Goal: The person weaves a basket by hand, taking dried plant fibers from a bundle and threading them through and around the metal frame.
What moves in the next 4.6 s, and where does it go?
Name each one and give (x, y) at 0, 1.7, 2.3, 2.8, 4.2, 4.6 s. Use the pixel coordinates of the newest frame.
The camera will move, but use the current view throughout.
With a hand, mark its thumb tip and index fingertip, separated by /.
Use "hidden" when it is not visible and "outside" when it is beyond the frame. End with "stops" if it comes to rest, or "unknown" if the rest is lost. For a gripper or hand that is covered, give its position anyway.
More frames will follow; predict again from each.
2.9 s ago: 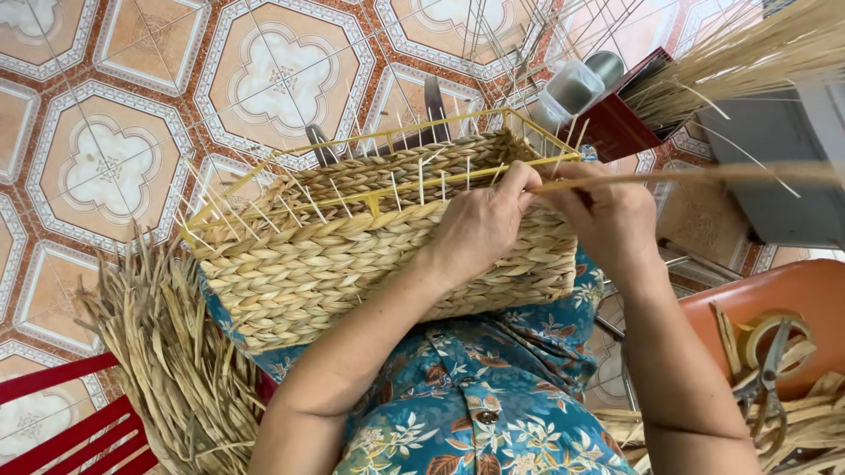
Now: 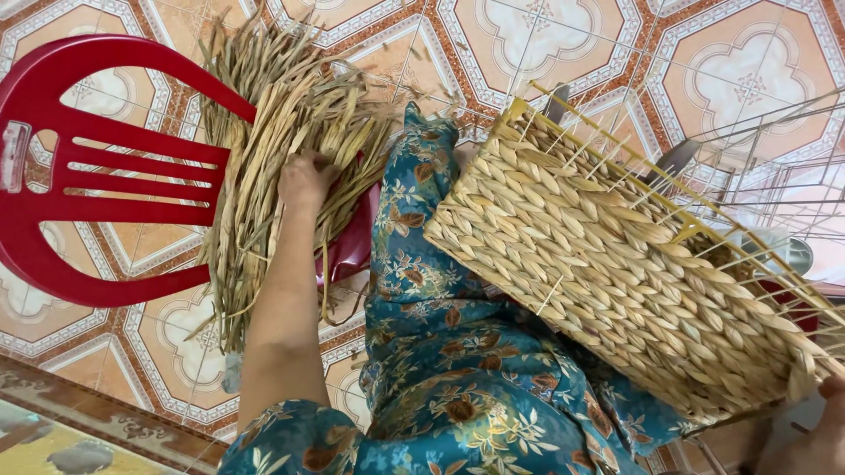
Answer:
woven basket with yellow metal frame: (634, 264) (646, 250) (646, 250) (656, 243) (649, 232) (653, 236)
dried plant fiber strand: hidden (826, 341) (826, 341) outside outside outside
long dried plant fiber strand: hidden outside (826, 413) outside outside (832, 422)
left hand: (335, 167)/(324, 159) (166, 77)/(197, 72) (677, 315)/(685, 305) (733, 300)/(757, 284) (751, 289)/(748, 274) (756, 296)/(764, 278)
right hand: (796, 406)/(809, 397) outside outside outside (714, 350)/(733, 349) (771, 346)/(791, 351)

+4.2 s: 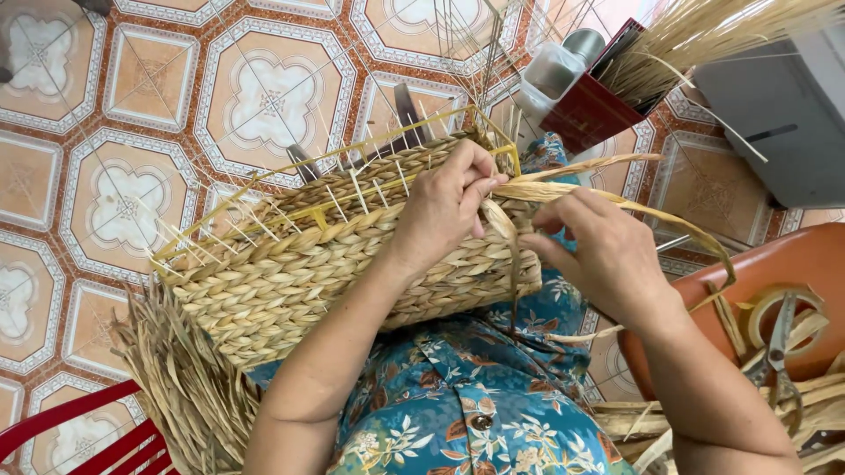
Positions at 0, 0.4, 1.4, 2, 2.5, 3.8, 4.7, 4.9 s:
woven basket with yellow metal frame: (350, 251) (353, 251) (359, 246) (364, 248) (362, 248) (418, 234) (391, 298) (387, 309)
dried plant fiber strand: (588, 165) (582, 165) (526, 161) (545, 174) (573, 171) hidden hidden hidden
long dried plant fiber strand: (654, 214) (636, 218) (655, 245) (656, 264) (594, 209) (408, 116) (409, 333) (404, 354)
left hand: (500, 180)/(486, 173) (505, 182)/(500, 164) (518, 170)/(512, 169) (508, 202)/(516, 184) (512, 178)/(526, 162) (249, 161)/(189, 153) (302, 349)/(279, 342) (295, 350)/(275, 353)
right hand: (522, 246)/(535, 230) (545, 208)/(558, 199) (531, 161)/(540, 143) (566, 147)/(558, 151) (580, 222)/(578, 179) (661, 123)/(623, 100) (606, 273)/(613, 236) (601, 276)/(609, 239)

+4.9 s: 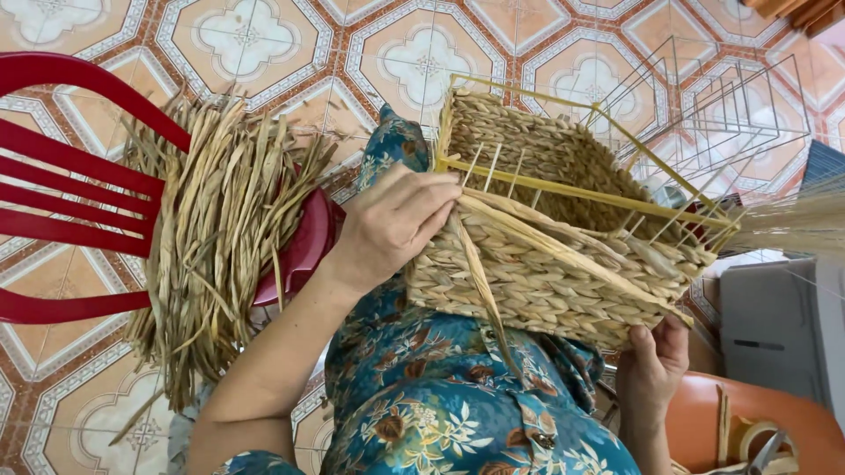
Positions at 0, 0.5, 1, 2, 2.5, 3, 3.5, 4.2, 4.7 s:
long dried plant fiber strand: (568, 253) (541, 239) (558, 210) (509, 230) (521, 221) (541, 235) (525, 297) (534, 246) (591, 243)
left hand: (450, 202)/(455, 187) (452, 203)/(447, 194) (433, 199)/(431, 190) (455, 188)/(471, 187) (488, 230)/(487, 202) (469, 209)/(466, 192) (496, 219)/(523, 186) (498, 209)/(502, 188) (494, 215)/(496, 198)
right hand: (639, 328)/(662, 304) (572, 325)/(563, 307) (469, 219)/(472, 202) (525, 261)/(547, 235) (546, 236)/(536, 216) (493, 223)/(495, 186) (536, 236)/(550, 216) (567, 272)/(566, 249) (539, 222)/(533, 169)

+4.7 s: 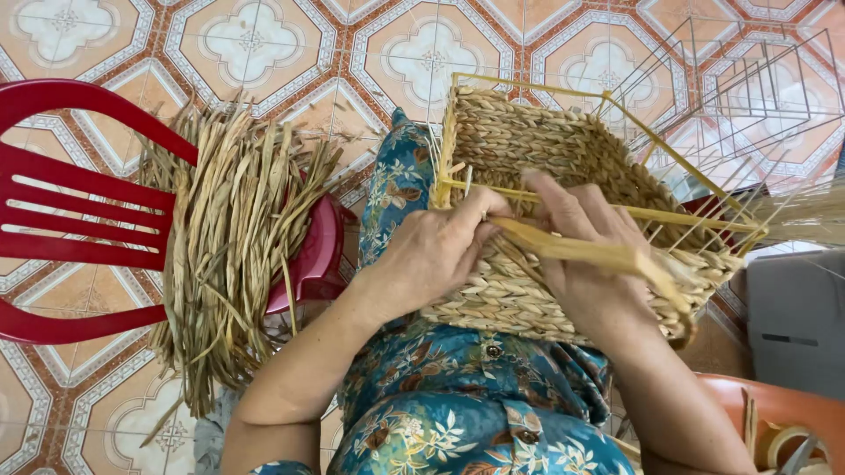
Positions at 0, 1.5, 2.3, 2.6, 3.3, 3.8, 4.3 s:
long dried plant fiber strand: (594, 253) (613, 370) (626, 293) (631, 299) (650, 320) (636, 335) (615, 313)
left hand: (494, 226)/(495, 209) (529, 276)/(522, 242) (517, 236)/(510, 227) (522, 228)/(510, 227) (580, 236)/(583, 199) (574, 239)/(541, 228) (538, 214)/(542, 194)
right hand: (541, 231)/(533, 177) (600, 253)/(568, 223) (559, 176)/(548, 166) (532, 209)/(493, 204) (621, 201)/(625, 200) (626, 187)/(593, 170) (601, 200)/(603, 206)

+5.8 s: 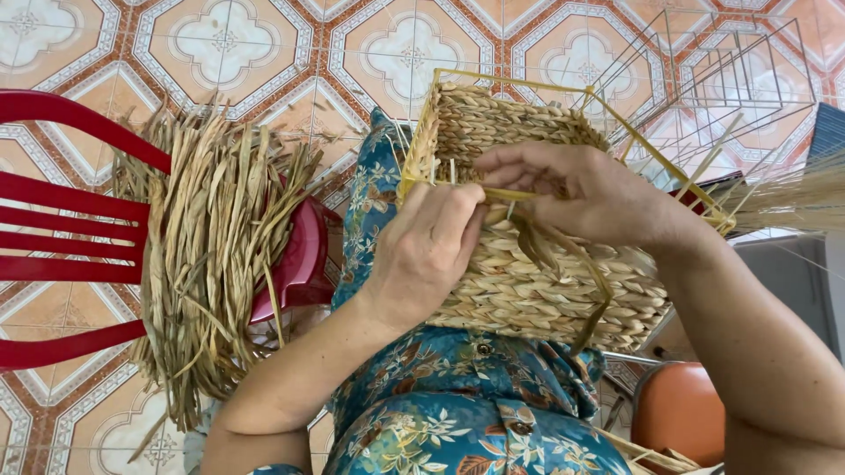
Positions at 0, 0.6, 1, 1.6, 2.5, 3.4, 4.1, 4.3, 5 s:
long dried plant fiber strand: (594, 270) (617, 260) (603, 279) (582, 288) (588, 288) (471, 219) (442, 229) (429, 236) (434, 273)
left hand: (480, 208)/(477, 193) (495, 214)/(500, 201) (508, 236)/(507, 229) (494, 234)/(496, 220) (483, 203)/(476, 186) (431, 237)/(423, 219) (429, 254)/(417, 247) (384, 263)/(385, 265) (331, 348)/(357, 324)
right hand: (529, 203)/(485, 157) (520, 189)/(487, 170) (530, 211)/(519, 193) (518, 181)/(525, 169) (510, 192)/(497, 167) (533, 180)/(513, 167) (534, 178)/(516, 163) (537, 178)/(518, 165) (575, 251)/(539, 201)

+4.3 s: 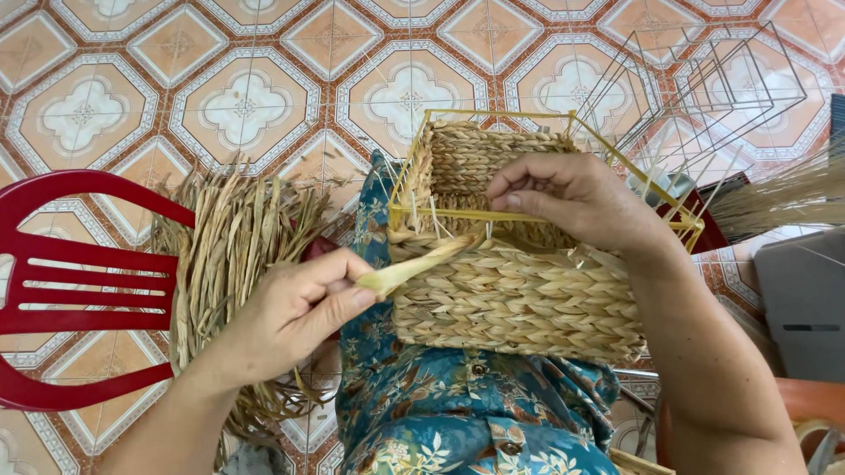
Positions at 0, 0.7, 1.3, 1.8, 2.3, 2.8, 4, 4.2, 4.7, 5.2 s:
long dried plant fiber strand: (409, 268) (425, 301) (420, 326) (420, 303) (403, 326) (403, 326) (403, 326) (403, 326) (447, 289) (436, 312)
dried plant fiber strand: hidden hidden hidden hidden hidden hidden (345, 306) (372, 299) (447, 259) (351, 270)
left hand: (366, 298)/(369, 298) (327, 380)/(352, 356) (464, 250)/(466, 226) (434, 254)/(414, 218) (413, 246)/(406, 233) (213, 273)/(206, 272) (337, 301)/(333, 281) (385, 313)/(387, 281) (446, 296)/(447, 263) (469, 257)/(466, 232)
right hand: (508, 204)/(490, 194) (557, 271)/(512, 227) (487, 242)/(490, 227) (460, 238)/(441, 224) (507, 228)/(516, 206) (636, 252)/(625, 246) (483, 352)/(492, 282) (494, 315)/(504, 300) (501, 252)/(506, 213) (506, 273)/(517, 269)

